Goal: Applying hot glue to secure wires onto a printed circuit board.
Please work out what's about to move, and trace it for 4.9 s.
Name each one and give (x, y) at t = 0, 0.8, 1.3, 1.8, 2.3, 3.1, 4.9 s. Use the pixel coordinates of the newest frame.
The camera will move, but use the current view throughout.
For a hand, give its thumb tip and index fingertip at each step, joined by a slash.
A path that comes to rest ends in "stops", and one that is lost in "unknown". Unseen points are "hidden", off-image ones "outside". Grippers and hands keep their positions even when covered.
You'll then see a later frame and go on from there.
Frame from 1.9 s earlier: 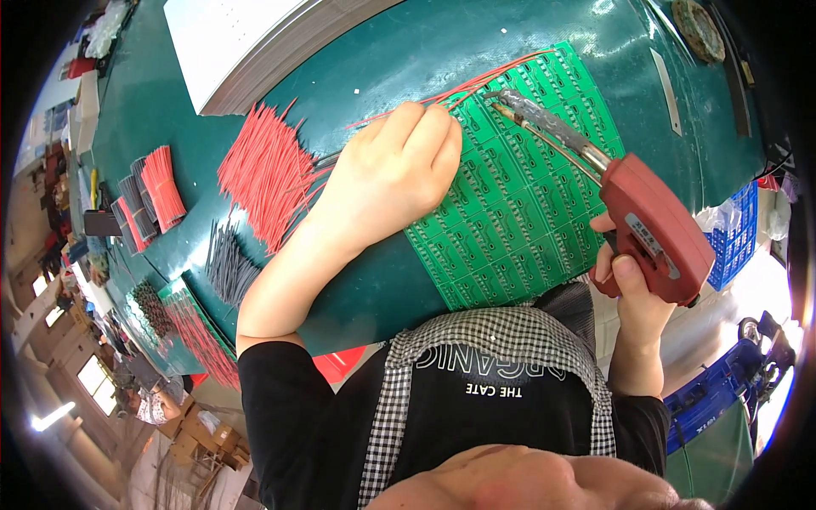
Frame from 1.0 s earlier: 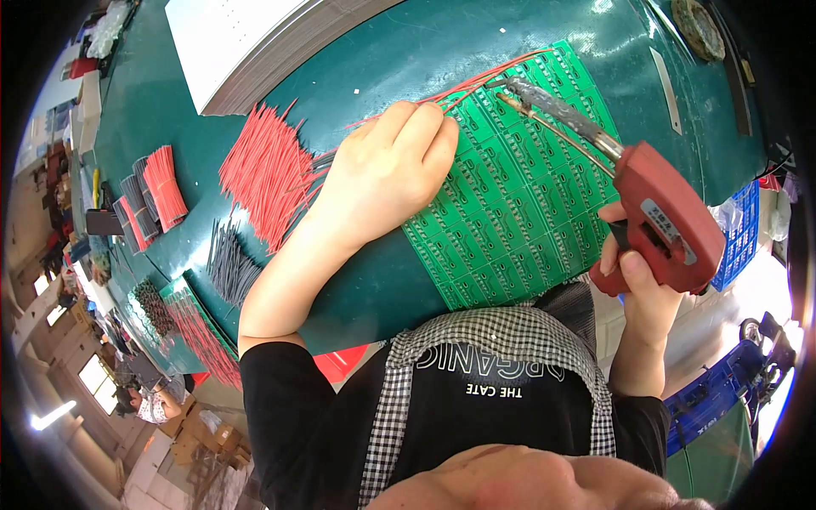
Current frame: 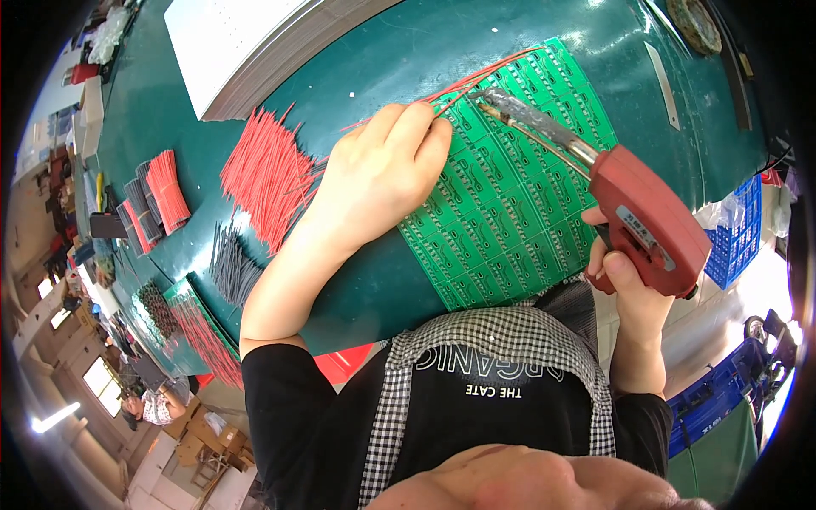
red soldering gun: (637, 214) (641, 209) (634, 208) (653, 208) (652, 197) (660, 199) (677, 185)
small bunch of black wires: (321, 163) (330, 151) (337, 136) (335, 137) (344, 130) (345, 129) hidden
left hand: (422, 150)/(439, 124) (439, 132)/(456, 112) (438, 130)/(462, 109) (444, 130)/(453, 110) (459, 113)/(475, 98) (455, 116)/(473, 98) (469, 102)/(487, 86)
right hand: (599, 262)/(609, 197) (603, 248)/(618, 194) (600, 245)/(613, 192) (610, 251)/(626, 190) (616, 236)/(634, 181) (626, 236)/(640, 179) (649, 219)/(654, 172)

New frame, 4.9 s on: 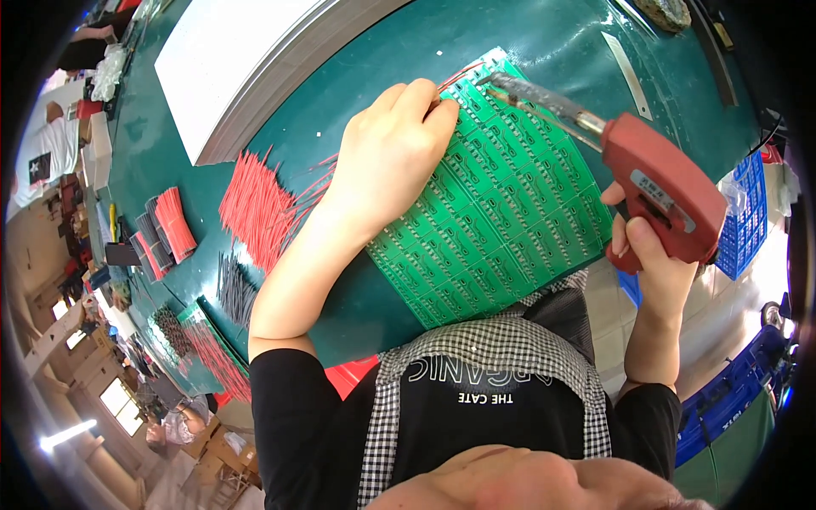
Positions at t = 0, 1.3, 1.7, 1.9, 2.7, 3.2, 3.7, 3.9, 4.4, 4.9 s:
red soldering gun: (653, 181) (626, 173) (648, 168) (658, 167) (641, 167) (647, 168) (658, 163) (660, 161) (655, 163) (647, 162)
left hand: (433, 125)/(447, 107) (432, 125)/(445, 106) (432, 126)/(445, 108) (435, 121)/(442, 108) (452, 112)/(463, 95) (451, 117)/(449, 115) (451, 113)/(450, 108) (469, 86)/(467, 80) (472, 77)/(466, 73) (474, 77)/(468, 72)
right hand: (624, 221)/(627, 170) (603, 216)/(609, 161) (625, 209)/(629, 147) (629, 204)/(637, 146) (614, 206)/(620, 172) (620, 205)/(624, 161) (635, 194)/(635, 153) (636, 191)/(635, 149) (628, 193)/(632, 164) (623, 193)/(627, 164)

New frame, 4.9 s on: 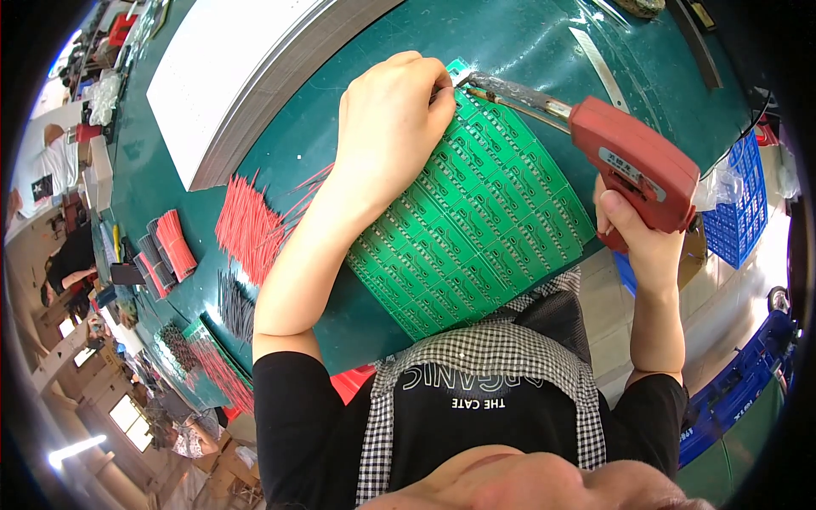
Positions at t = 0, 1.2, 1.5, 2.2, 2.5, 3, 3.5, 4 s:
red soldering gun: (626, 158) (676, 118) (688, 119) (686, 118) (687, 109) (678, 119) (670, 107) (676, 107)
green circuit board panel: (462, 205) (435, 206) (421, 227) stops
left hand: (444, 89)/(439, 84) (459, 305)/(465, 259) (385, 283)/(364, 276) (293, 267)/(288, 270) (284, 268)/(271, 264) (287, 247)/(281, 247) (285, 241)/(281, 240) (283, 234)/(285, 231)
right hand: (601, 193)/(605, 162) (695, 139)/(659, 90) (703, 150)/(677, 96) (697, 147)/(671, 95) (698, 139)/(673, 85) (687, 138)/(660, 97) (681, 128)/(653, 87) (681, 127)/(657, 83)

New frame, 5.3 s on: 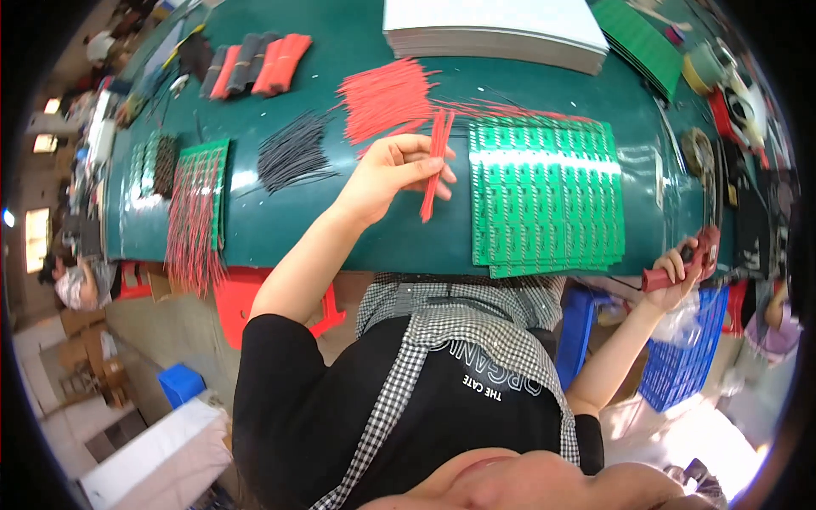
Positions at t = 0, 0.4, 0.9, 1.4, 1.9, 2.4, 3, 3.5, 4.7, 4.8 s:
red soldering gun: (701, 252) (615, 248) (630, 257) (588, 259) (598, 256) (581, 279) (605, 243) (594, 247) (584, 269) (585, 272)
small bunch of red wires: (435, 163) (515, 264) (507, 272) (501, 282) (523, 274) (501, 268) (400, 141) (395, 141) stops
left hand: (438, 161)/(453, 154) (530, 262)/(531, 276) (546, 261)/(544, 277) (545, 280)/(537, 292) (547, 276)/(547, 279) (536, 264)/(538, 272) (452, 162)/(471, 147) stops
right hand: (697, 276)/(701, 235) (598, 256)/(622, 217) (576, 282)/(600, 247) (546, 273)/(580, 219) (556, 274)/(593, 210) (571, 289)/(592, 246) (576, 267)/(584, 232) (560, 263)/(567, 237) (535, 293)/(567, 245) (536, 293)/(565, 250)

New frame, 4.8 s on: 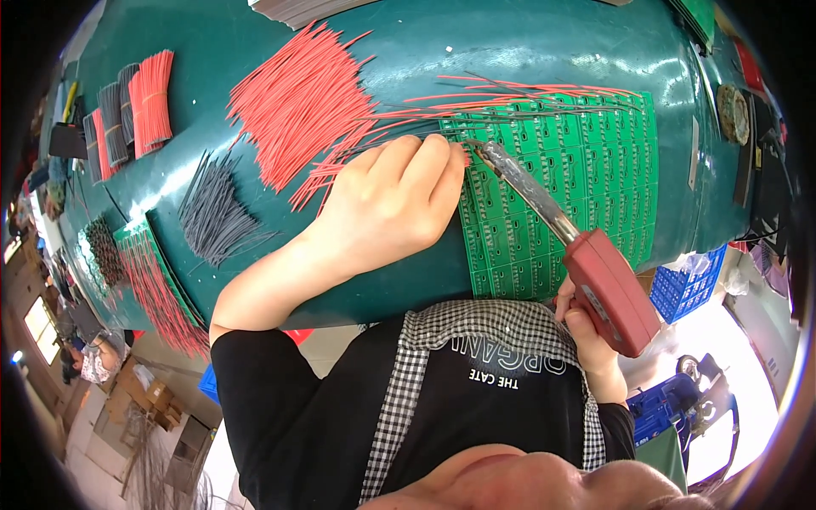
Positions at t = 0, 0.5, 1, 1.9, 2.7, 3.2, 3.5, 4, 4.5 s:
red soldering gun: (606, 283) (630, 286) (619, 286) (620, 286) (631, 282) (638, 287) (634, 285) (652, 290) (667, 310)
small bunch of red wires: (334, 171) (331, 172) (339, 166) (341, 162) (360, 157) (365, 159) (367, 157) (371, 158) (402, 173)
left hand: (431, 169)/(447, 151) (433, 172)/(444, 151) (441, 172)/(466, 148) (446, 169)/(469, 143) (479, 163)/(502, 142) (482, 161)/(488, 153) (479, 159)/(487, 150) (485, 161)/(493, 152) (523, 168)/(529, 162)
right hand: (552, 313)/(582, 247) (568, 325)/(611, 239) (574, 317)/(602, 239) (572, 319)/(598, 245) (603, 312)/(615, 247) (596, 315)/(621, 249) (596, 316)/(619, 249) (600, 321)/(627, 256) (628, 334)/(644, 267)

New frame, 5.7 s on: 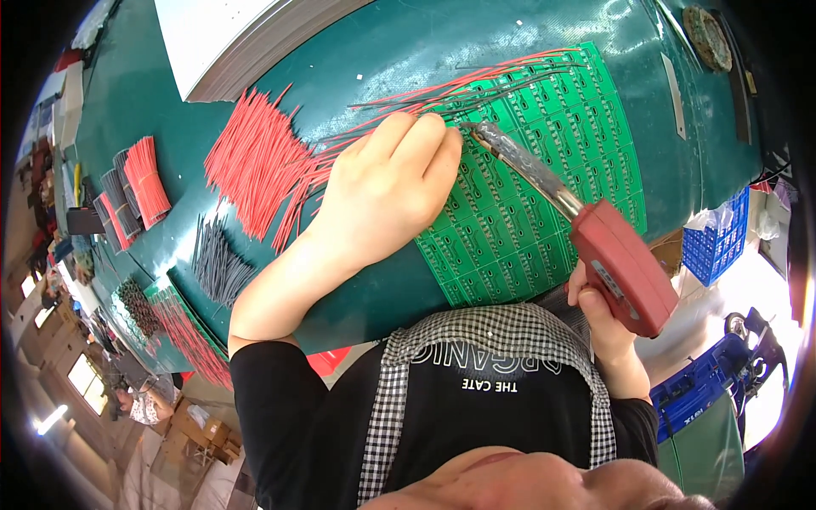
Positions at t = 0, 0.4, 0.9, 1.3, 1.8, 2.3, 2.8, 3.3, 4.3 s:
red soldering gun: (617, 260) (632, 260) (639, 253) (631, 250) (659, 255) (664, 182) (672, 240) (625, 261) (635, 256)
green circuit board panel: (523, 177) (523, 177) (523, 177) (523, 177) (523, 177) (504, 168) (508, 184) (504, 172) (504, 172)
small bunch of red wires: (319, 177) (318, 177) (331, 173) (331, 171) (329, 165) (308, 174) (337, 171) (334, 162) (334, 161)
left hand: (432, 160)/(450, 136) (430, 161)/(450, 135) (453, 154)/(469, 130) (450, 153)/(470, 126) (451, 145)/(470, 118) (419, 125)/(440, 99) (464, 160)/(479, 136) (454, 148)/(475, 121) (453, 143)/(468, 122)
right hand: (569, 304)/(597, 228) (581, 295)/(603, 228) (606, 288)/(613, 223) (586, 292)/(609, 222) (621, 289)/(640, 217) (679, 194)/(642, 147) (644, 284)/(645, 215) (574, 289)/(600, 225) (593, 281)/(605, 221)

